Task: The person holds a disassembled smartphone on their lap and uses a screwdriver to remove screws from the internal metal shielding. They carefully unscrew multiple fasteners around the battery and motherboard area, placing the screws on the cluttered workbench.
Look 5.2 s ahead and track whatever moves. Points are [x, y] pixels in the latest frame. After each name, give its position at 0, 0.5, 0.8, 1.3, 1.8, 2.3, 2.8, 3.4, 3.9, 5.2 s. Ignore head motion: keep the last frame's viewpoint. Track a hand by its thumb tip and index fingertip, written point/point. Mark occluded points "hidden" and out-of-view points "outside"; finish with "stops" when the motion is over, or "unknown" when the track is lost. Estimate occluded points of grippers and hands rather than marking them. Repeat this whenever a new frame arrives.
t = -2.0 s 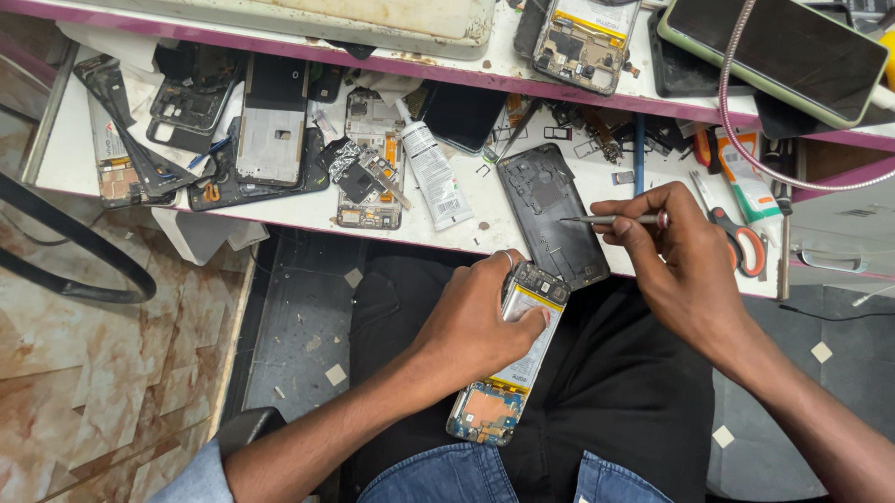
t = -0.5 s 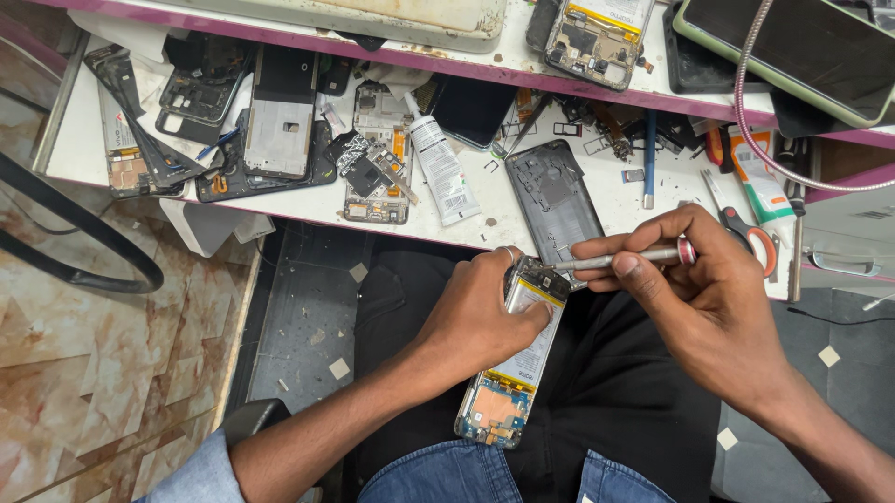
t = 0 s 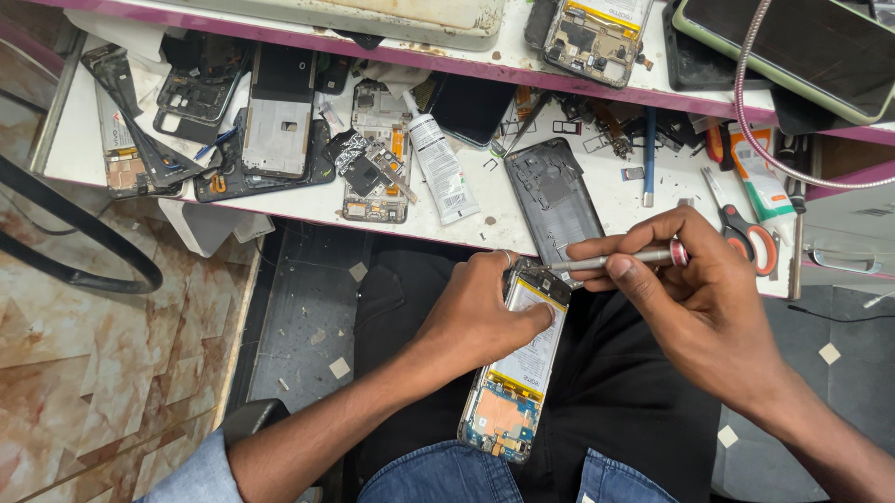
silver screwdriver with red cap: [615, 260] [615, 262] [612, 264] [610, 266] [609, 267] [612, 256] [621, 245] [623, 243] [621, 244] [624, 267]
left hand: [546, 311]/[530, 288] [549, 312]/[532, 291] [547, 313]/[536, 290] [548, 315]/[549, 295] [550, 316]/[550, 295] [553, 316]/[546, 289] [560, 315]/[554, 288] [558, 317]/[552, 287] [555, 313]/[550, 291] [550, 306]/[558, 293]
right hand: [623, 259]/[621, 254] [622, 261]/[621, 252] [617, 267]/[616, 257] [614, 269]/[613, 260] [613, 270]/[613, 260] [621, 251]/[619, 243] [640, 230]/[632, 233] [641, 227]/[632, 230] [639, 229]/[631, 231] [625, 271]/[626, 259]

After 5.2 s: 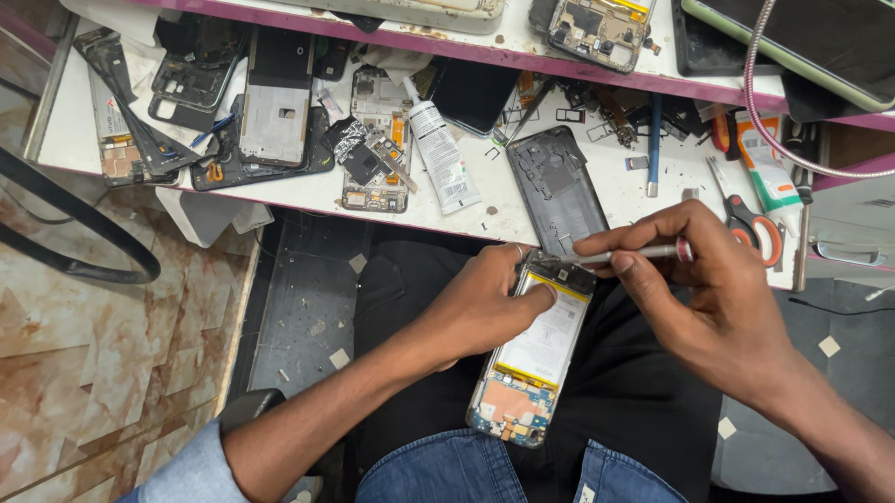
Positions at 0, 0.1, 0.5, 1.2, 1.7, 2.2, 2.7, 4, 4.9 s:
opened smartphone with exposed battery: [533, 349] [538, 345] [543, 336] [550, 333] [548, 333] [540, 334] [538, 344] stops
silver screwdriver with red cap: [626, 256] [633, 253] [638, 250] [654, 257] [647, 264] [630, 277] [638, 273] stops
left hand: [550, 295]/[559, 283] [545, 289]/[553, 285] [536, 259]/[542, 286] [542, 262]/[556, 271] [540, 262]/[556, 263] [548, 282]/[544, 267] [546, 293]/[543, 281] [544, 291]/[542, 283] [548, 290]/[548, 278]
right hand: [628, 259]/[629, 247] [633, 256]/[634, 245] [638, 254]/[644, 242] [648, 258]/[665, 248] [637, 266]/[657, 256] [597, 294]/[625, 255] [609, 291]/[613, 228] [598, 275]/[606, 234] [595, 283]/[623, 250]

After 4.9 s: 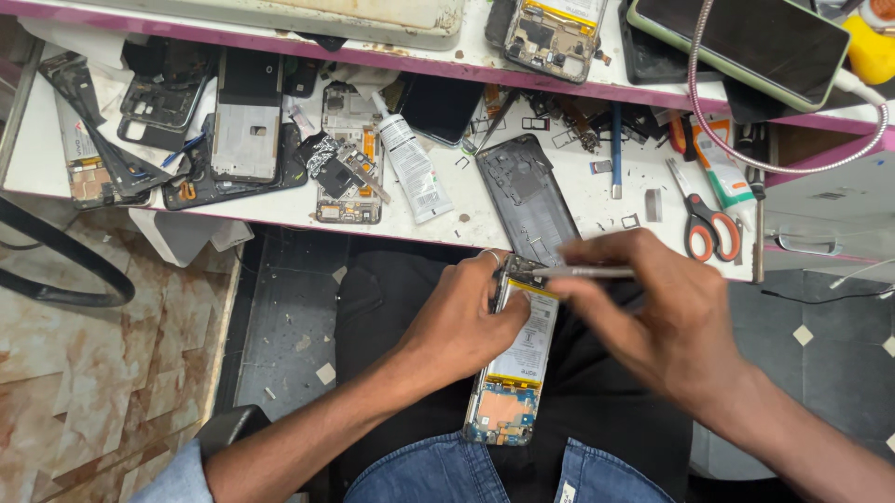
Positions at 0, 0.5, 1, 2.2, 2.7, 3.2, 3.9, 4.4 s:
opened smartphone with exposed battery: [515, 352] [516, 356] [515, 358] [530, 274] [576, 302] [544, 321] [493, 318] [501, 316]
silver screwdriver with red cap: [604, 272] [610, 276] [601, 279] [616, 309] [692, 234] [678, 270] [677, 254] [651, 290]
left hand: [523, 296]/[524, 284] [528, 300]/[525, 293] [524, 300]/[524, 294] [493, 228]/[492, 196] [561, 313]/[561, 287] [572, 296]/[575, 278] [518, 264]/[528, 267] [513, 261]/[541, 280]
right hand: [565, 288]/[589, 255] [566, 289]/[602, 254] [561, 282]/[593, 270] [570, 344]/[538, 313] [633, 212]/[633, 211] [641, 213]/[629, 220] [666, 202]/[672, 202] [605, 254]/[590, 243]

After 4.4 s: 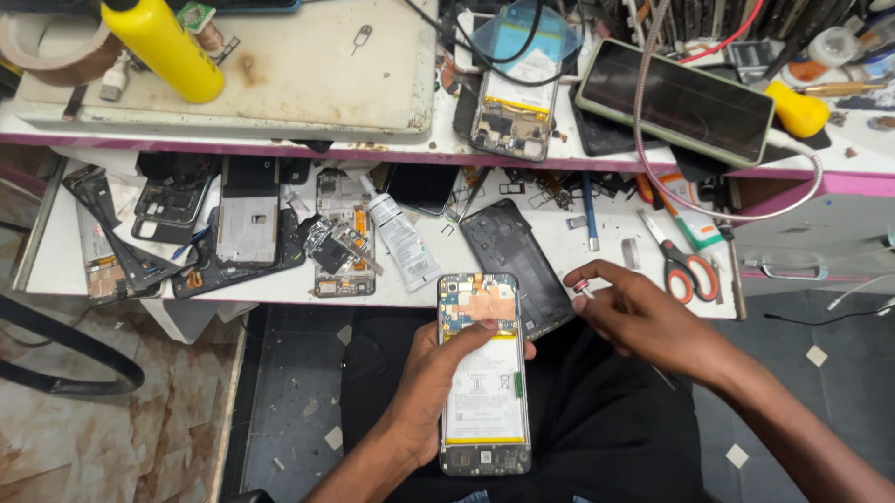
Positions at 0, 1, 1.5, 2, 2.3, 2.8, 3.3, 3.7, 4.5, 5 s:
opened smartphone with exposed battery: [482, 374] [479, 374] [468, 362] [481, 368] [479, 375] [484, 375] [493, 378] [499, 381] [511, 381] [514, 385]
silver screwdriver with red cap: [624, 335] [579, 245] [595, 256] [667, 303] [668, 325] [680, 322] [661, 334] [633, 371] [630, 367] [627, 341]
black motherboard cover plate: [501, 236] [501, 236] [510, 242] [578, 293] [587, 303] [596, 284] [579, 314] [547, 315] [539, 315] [514, 337]
left hand: [488, 323]/[517, 337] [482, 320]/[503, 328] [475, 305]/[496, 316] [497, 323]/[516, 330] [499, 330]/[517, 333] [504, 331]/[519, 336] [514, 335]/[529, 340] [511, 337]/[535, 346] [524, 385]/[534, 362] [552, 406]/[557, 352]
right hand: [576, 305]/[564, 295] [528, 231]/[541, 229] [543, 230]/[550, 225] [627, 279]/[610, 273] [628, 293]/[611, 291] [622, 296]/[616, 277] [611, 306]/[590, 274] [598, 310]/[598, 322] [584, 318]/[586, 326] [572, 344]/[563, 334]

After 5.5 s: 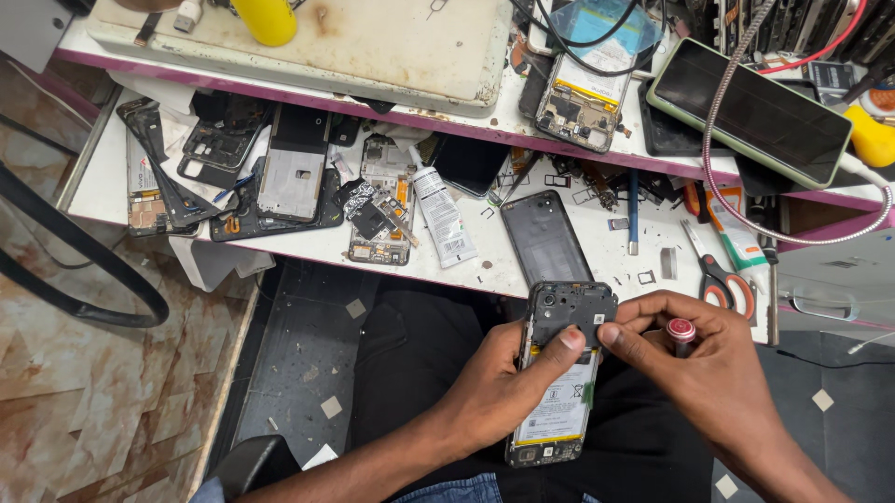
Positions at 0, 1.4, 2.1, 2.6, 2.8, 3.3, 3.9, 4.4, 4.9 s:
opened smartphone with exposed battery: [558, 374] [566, 384] [565, 391] [561, 399] [562, 391] [558, 391] [552, 393] [549, 387] [525, 362]
silver screwdriver with red cap: [678, 345] [680, 346] [680, 358] [676, 364] [681, 358] [675, 361] [666, 364] [655, 366] [675, 297]
black motherboard cover plate: [572, 316] [581, 329] [590, 343] [593, 354] [590, 345] [586, 343] [580, 324] [572, 323] [531, 290]
left hand: [576, 338]/[591, 357] [540, 315]/[601, 357] [550, 315]/[590, 370] [565, 334]/[583, 394] [582, 338]/[582, 377] [588, 346]/[577, 379] [565, 318]/[575, 364] [584, 337]/[588, 352] [549, 302]/[555, 321]
right hand: [612, 337]/[613, 326] [623, 349]/[617, 338] [629, 350]/[632, 346] [634, 364]/[641, 373] [631, 356]/[635, 357] [608, 378]/[616, 354] [611, 381]/[610, 344] [601, 363]/[594, 351] [655, 303]/[644, 272]

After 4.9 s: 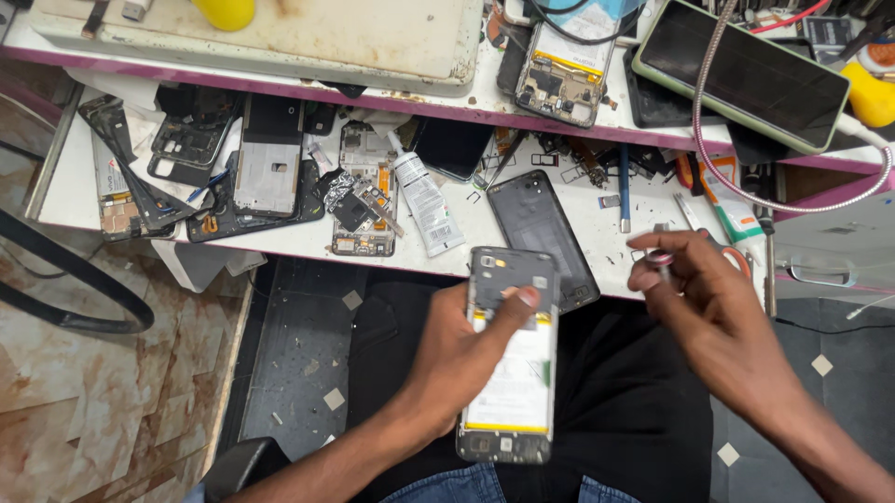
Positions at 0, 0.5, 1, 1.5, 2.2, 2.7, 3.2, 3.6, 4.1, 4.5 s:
opened smartphone with exposed battery: [509, 355] [490, 334] [487, 330] [490, 334] [492, 340] [488, 338] [493, 345] stops
silver screwdriver with red cap: [666, 277] [675, 244] [669, 247] [645, 260] [600, 269] [607, 255] [649, 273] [637, 277] [632, 279] [631, 288]
black motherboard cover plate: [513, 279] [484, 259] [480, 256] [490, 265] [494, 271] stops
left hand: [531, 292]/[540, 310] [504, 274]/[518, 296] [515, 287]/[519, 294] [523, 295]/[523, 304] [525, 296]/[524, 308] [521, 295]/[521, 306] [519, 299]/[525, 308] [521, 302]/[526, 312] stops
right hand: [645, 284]/[634, 252] [674, 224]/[705, 222] [640, 258]/[671, 239] [626, 263]/[644, 253] [597, 277]/[595, 270] [616, 258]/[619, 251] [657, 272]/[675, 256] [645, 278]/[658, 260] [639, 282]/[654, 263] [634, 294]/[649, 270]

